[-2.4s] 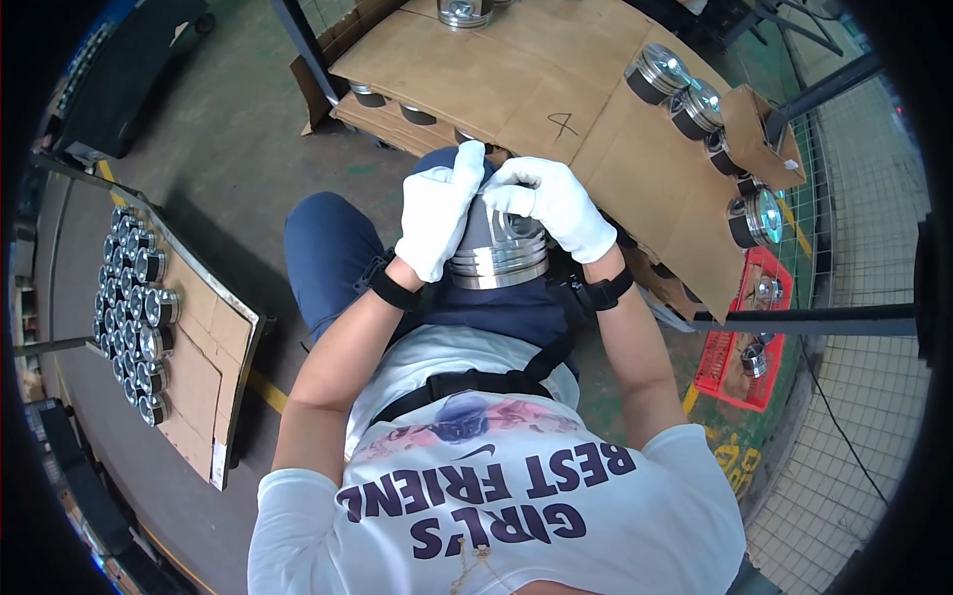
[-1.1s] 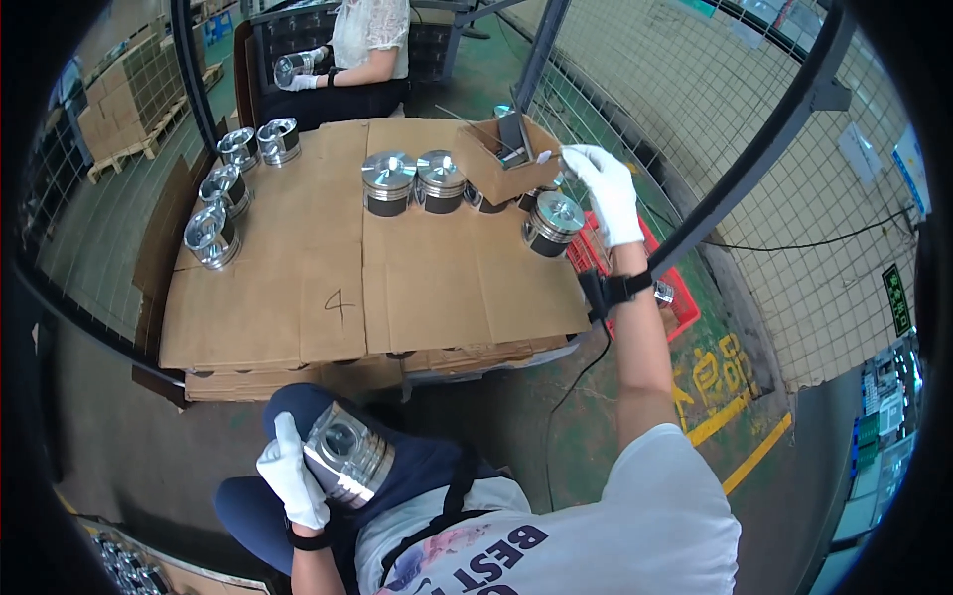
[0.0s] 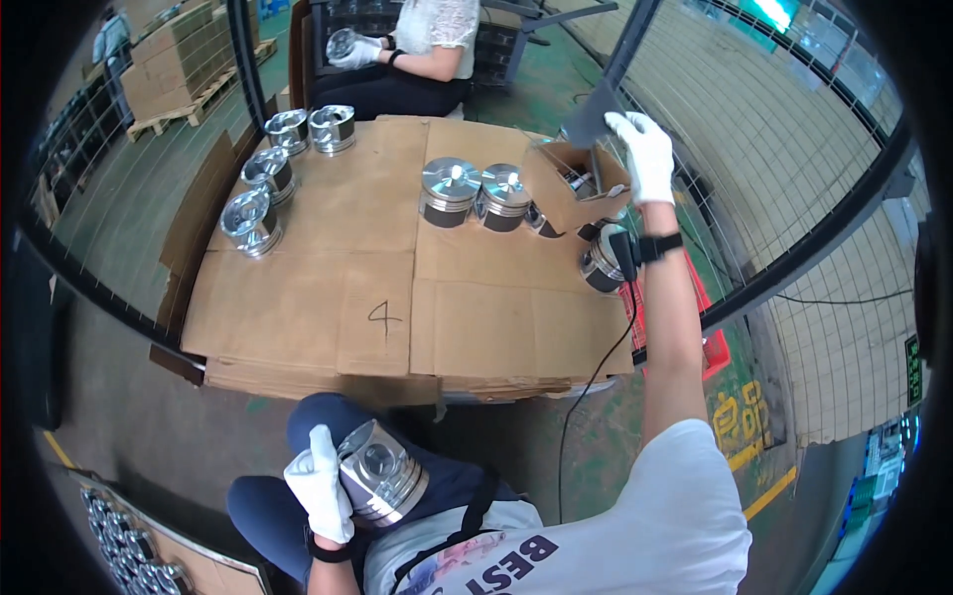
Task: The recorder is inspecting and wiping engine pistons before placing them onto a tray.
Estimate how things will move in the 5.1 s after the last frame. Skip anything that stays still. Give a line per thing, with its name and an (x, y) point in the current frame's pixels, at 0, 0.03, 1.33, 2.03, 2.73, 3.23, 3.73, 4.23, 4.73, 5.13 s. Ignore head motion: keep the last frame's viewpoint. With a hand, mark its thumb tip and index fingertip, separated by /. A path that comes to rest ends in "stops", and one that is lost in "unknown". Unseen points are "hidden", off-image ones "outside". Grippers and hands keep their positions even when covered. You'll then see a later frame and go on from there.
metal engine piston: (380, 473) (380, 474) (378, 473) (375, 479) (379, 476) (378, 473) (387, 469) (384, 461) (408, 455) (393, 451)
dark gray sandpaper sheet: (591, 116) (576, 127) (393, 441) (402, 484) (404, 484) (404, 480) (428, 478) (367, 406) (385, 412) (371, 405)
left hand: (319, 432)/(329, 473) (319, 432)/(331, 473) (331, 419)/(347, 431) (339, 416)/(355, 430) (352, 410)/(365, 431) (348, 407)/(363, 430) (352, 411)/(365, 428) (357, 409)/(365, 403) (381, 409)/(389, 413) (361, 399)/(376, 396)
right hand: (605, 125)/(610, 127) (599, 129)/(600, 128) (393, 416)/(378, 404) (391, 475)/(390, 452) (395, 471)/(391, 451) (391, 465)/(387, 450) (418, 465)/(410, 442) (343, 392)/(332, 389) (365, 399)/(345, 405) (347, 391)/(332, 392)

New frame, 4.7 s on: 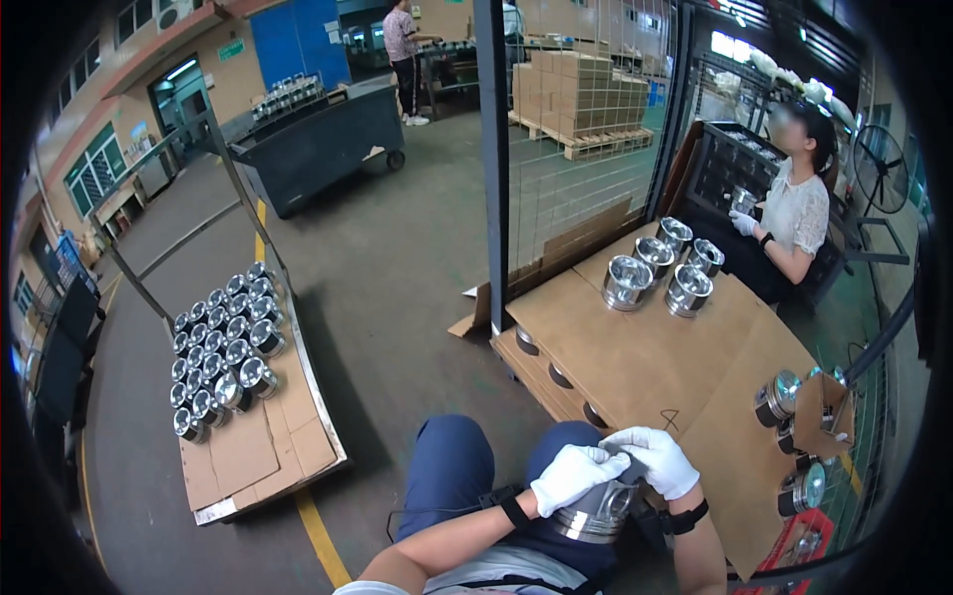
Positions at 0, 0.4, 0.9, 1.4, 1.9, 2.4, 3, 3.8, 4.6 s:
dark gray sandpaper sheet: (631, 467) (629, 455) (612, 437) (642, 461) (648, 497) (629, 507) (633, 517) stops
left hand: (623, 465)/(616, 473) (621, 448)/(624, 455) (624, 451)/(626, 446) (631, 476)/(627, 473) (622, 450)/(611, 463) (629, 447)/(619, 465) (632, 455)/(625, 460) (624, 459)/(637, 439) (620, 457)/(631, 439)
right hand: (625, 450)/(608, 443) (621, 435)/(611, 428) (627, 421)/(611, 417) (630, 468)/(631, 459) (639, 485)/(643, 471) (624, 504)/(634, 491) (629, 505)/(636, 488) (631, 498)/(637, 490) (630, 492)/(636, 488)

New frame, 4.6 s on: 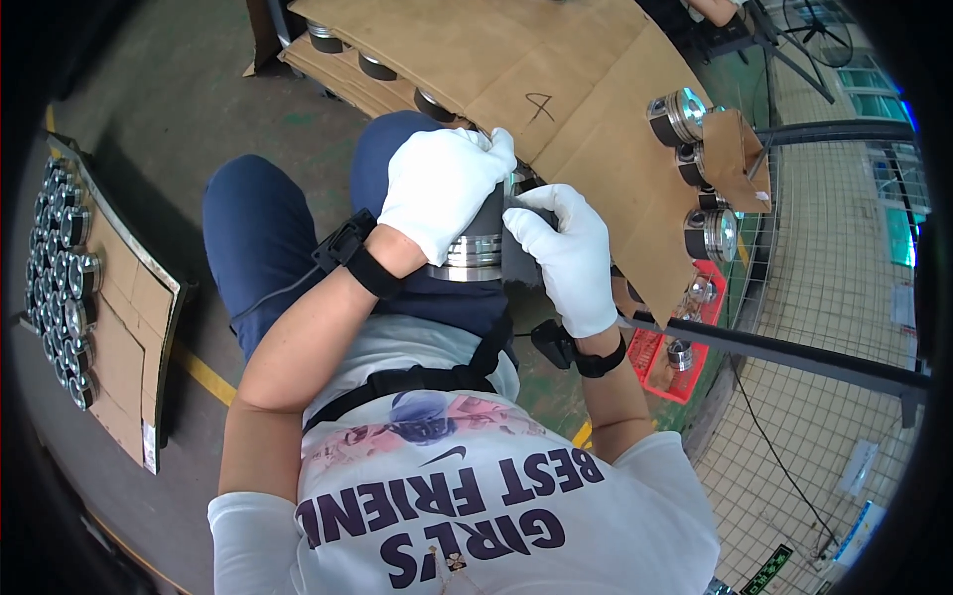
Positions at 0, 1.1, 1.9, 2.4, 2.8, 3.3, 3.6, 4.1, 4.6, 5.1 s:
left hand: (484, 164)/(496, 136) (485, 157)/(491, 148) (487, 154)/(489, 151) (491, 150)/(476, 156) (490, 154)/(476, 165) (480, 157)/(479, 161) (483, 157)/(483, 161) (482, 157)/(471, 167) stops

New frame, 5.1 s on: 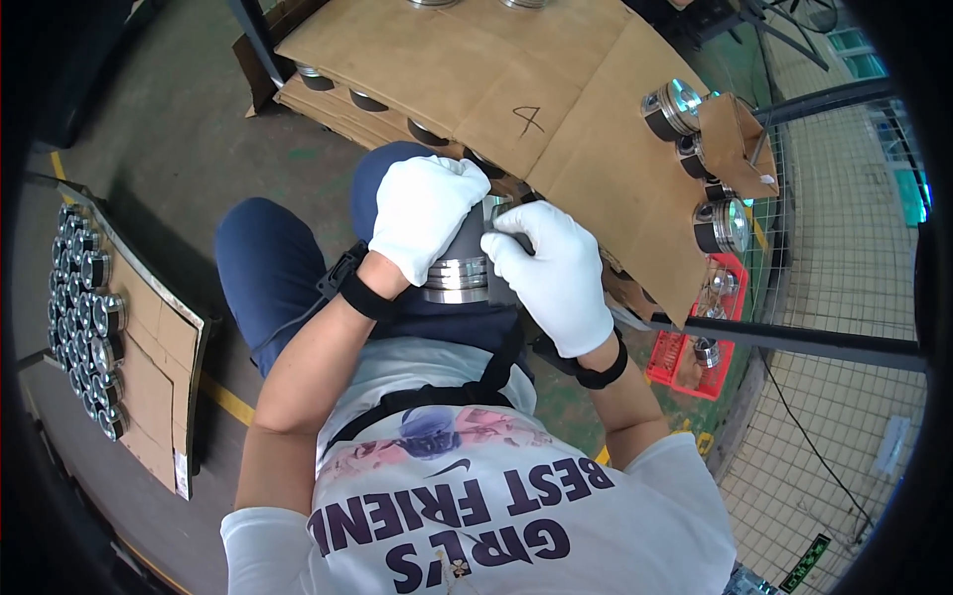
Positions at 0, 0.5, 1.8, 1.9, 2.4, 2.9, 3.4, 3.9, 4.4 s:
dark gray sandpaper sheet: (503, 272) (501, 269) (494, 261) (493, 257) (540, 307) (530, 342) (513, 333) (497, 279) (495, 279)
left hand: (470, 182)/(461, 191) (476, 174)/(454, 192) (467, 187)/(464, 188) (467, 187)/(465, 188) (458, 173)/(451, 197) (450, 176)/(451, 187) (449, 181)/(454, 187) (464, 170)/(453, 202) (469, 171)/(453, 201)
right hand: (496, 237)/(508, 225) (493, 231)/(504, 223) (483, 233)/(496, 222) (482, 227)/(495, 216) (523, 289)/(526, 268) (510, 340)/(515, 329) (502, 314)/(506, 296) (494, 256)/(504, 238) (491, 251)/(498, 235)

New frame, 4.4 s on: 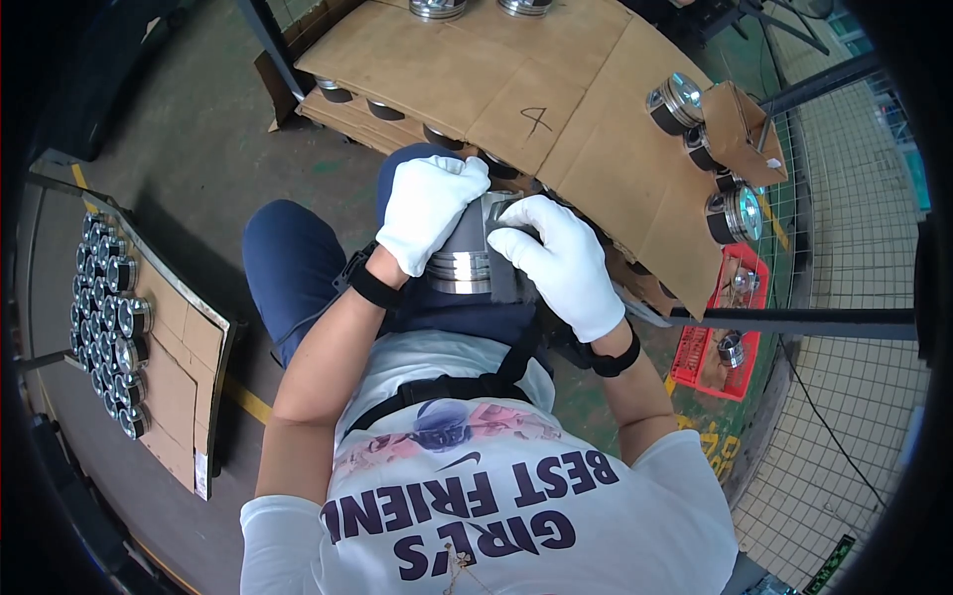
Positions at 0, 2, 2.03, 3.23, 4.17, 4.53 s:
dark gray sandpaper sheet: (508, 266) (505, 257) (504, 256) (509, 243) stops
right hand: (502, 239)/(509, 224) (495, 226)/(505, 220) (494, 225)/(504, 219) (499, 213)/(508, 201) stops

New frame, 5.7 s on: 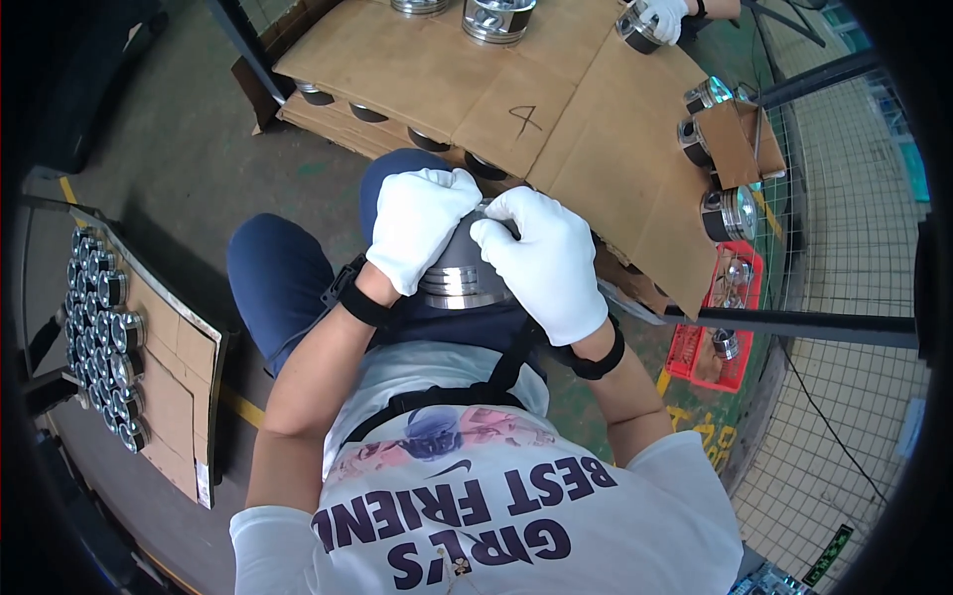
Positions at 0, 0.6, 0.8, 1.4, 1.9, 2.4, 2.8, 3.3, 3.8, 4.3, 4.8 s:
metal engine piston: (460, 257) (457, 259) (457, 256) (456, 255) (452, 253) (447, 255) (448, 253) (448, 254) (447, 253) (461, 257) (452, 234)
dark gray sandpaper sheet: (490, 260) (488, 258) (486, 249) (489, 285) (498, 301) hidden hidden hidden (508, 314) (519, 319) (529, 296)
left hand: (463, 184)/(458, 205) (465, 188)/(458, 205) (464, 183)/(456, 206) (464, 185)/(456, 207) (444, 187)/(444, 199) (451, 185)/(450, 193) (443, 182)/(436, 200) (442, 187)/(442, 191) (438, 188)/(440, 187) (465, 184)/(463, 202) (445, 166)/(446, 169)
right hand: (485, 225)/(497, 221) (482, 221)/(494, 219) (482, 215)/(495, 214) (484, 247)/(494, 239) (494, 272)/(492, 244) (498, 273)/(458, 220) (498, 292)/(452, 254) (498, 312)/(458, 284) (501, 319)/(494, 286) (510, 305)/(513, 279) (526, 275)/(527, 254)

